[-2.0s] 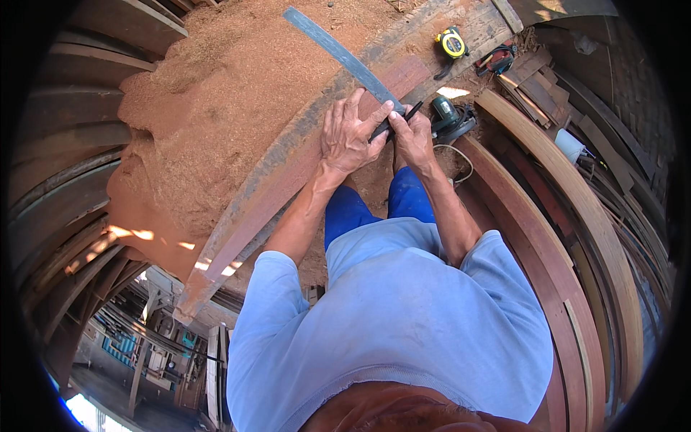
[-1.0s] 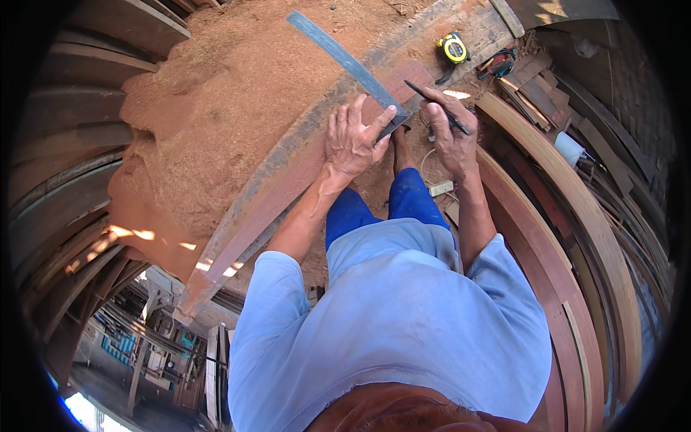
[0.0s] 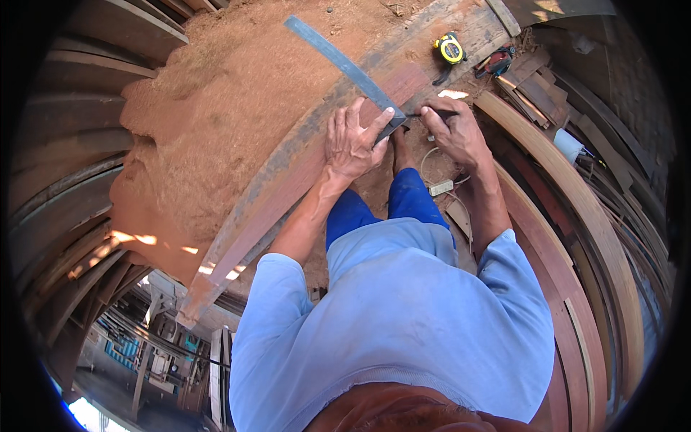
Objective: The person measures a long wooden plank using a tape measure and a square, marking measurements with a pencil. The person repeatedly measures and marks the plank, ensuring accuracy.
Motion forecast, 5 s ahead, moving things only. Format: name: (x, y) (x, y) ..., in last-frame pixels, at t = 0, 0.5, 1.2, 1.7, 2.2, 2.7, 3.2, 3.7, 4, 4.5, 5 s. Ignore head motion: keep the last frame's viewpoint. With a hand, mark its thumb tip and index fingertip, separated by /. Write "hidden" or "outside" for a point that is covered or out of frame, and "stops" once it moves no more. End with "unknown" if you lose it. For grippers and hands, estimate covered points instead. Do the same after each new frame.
steel try square with black handle: (351, 70) (346, 76) (346, 72) (346, 71) (346, 72) (347, 72) (350, 73) (352, 75) (450, 36) (481, 8) (482, 9)
black pencil: (432, 114) (407, 123) (409, 119) (425, 118) (422, 117) (423, 115) (415, 102) (410, 119) (474, 80) (456, 81) (441, 83)
yellow and black tape measure: (450, 50) (450, 50) (450, 50) (450, 50) (450, 50) (450, 50) (450, 50) (450, 50) (450, 50) (450, 50) (462, 84)
left hand: (382, 139)/(394, 112) (377, 146)/(388, 118) (381, 144)/(391, 116) (381, 144)/(391, 116) (379, 143)/(390, 115) (378, 143)/(390, 115) (379, 143)/(391, 115) (379, 142)/(388, 114) (377, 130)/(356, 95) (370, 133)/(355, 94) (374, 120)/(348, 90)
right hand: (422, 114)/(419, 112) (392, 121)/(391, 130) (394, 118)/(395, 129) (414, 110)/(415, 108) (414, 114)/(407, 106) (411, 111)/(405, 104) (406, 103)/(399, 94) (397, 123)/(395, 126) (465, 65)/(456, 70) (466, 49)/(477, 32) (446, 87)/(460, 66)

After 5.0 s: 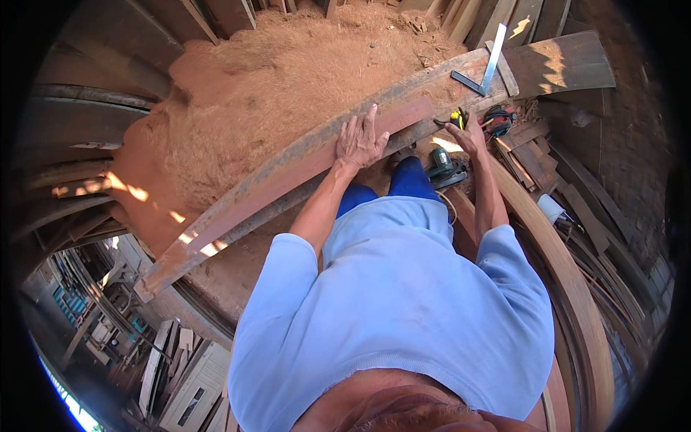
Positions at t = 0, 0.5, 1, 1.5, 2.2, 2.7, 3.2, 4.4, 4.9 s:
black pencil: (444, 123) hidden hidden hidden (313, 152) (311, 154) (310, 156) (310, 158) (305, 163)
yellow and black tape measure: (459, 119) (334, 216) (266, 238) (225, 216) (227, 223) (227, 225) (226, 226) (229, 225) (232, 222)
left hand: (385, 134)/(372, 105) (345, 183)/(349, 184) (303, 217)/(299, 217) (206, 246)/(205, 244) (207, 232)/(203, 228) stops
right hand: (447, 126)/(462, 112) (350, 199)/(354, 189) (306, 219)/(303, 199) (315, 152)/(327, 138) (308, 165)/(322, 150) (306, 168)/(320, 153) (304, 170)/(317, 155) (305, 172)/(317, 155) (301, 176)/(311, 159)

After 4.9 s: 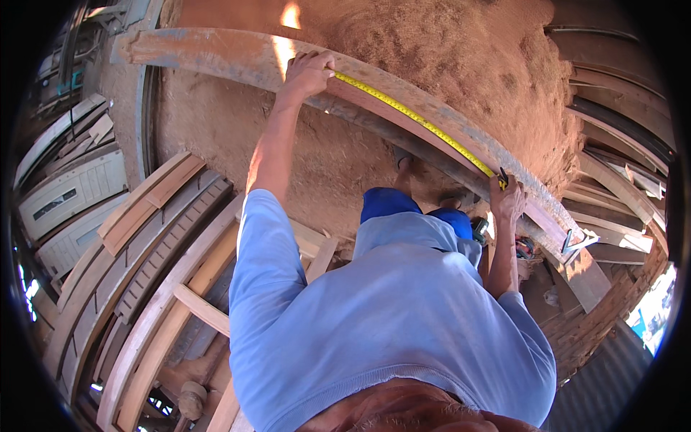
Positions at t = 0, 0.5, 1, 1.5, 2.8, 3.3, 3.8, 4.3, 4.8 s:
black pencil: (503, 175) (526, 200) (561, 233) (557, 233) (559, 233) hidden hidden hidden hidden
yellow and black tape measure: (502, 181) (517, 205) (554, 236) (547, 234) (558, 240) (562, 234) (555, 235) stops
left hand: (329, 74)/(328, 67) (298, 63)/(298, 55) (276, 57)/(278, 55) (268, 56)/(271, 54) (291, 59)/(289, 57) (316, 70)/(315, 62) (322, 72)/(322, 70) stops
right hand: (493, 178)/(506, 177) (517, 204)/(528, 203) (556, 232)/(564, 234) stops

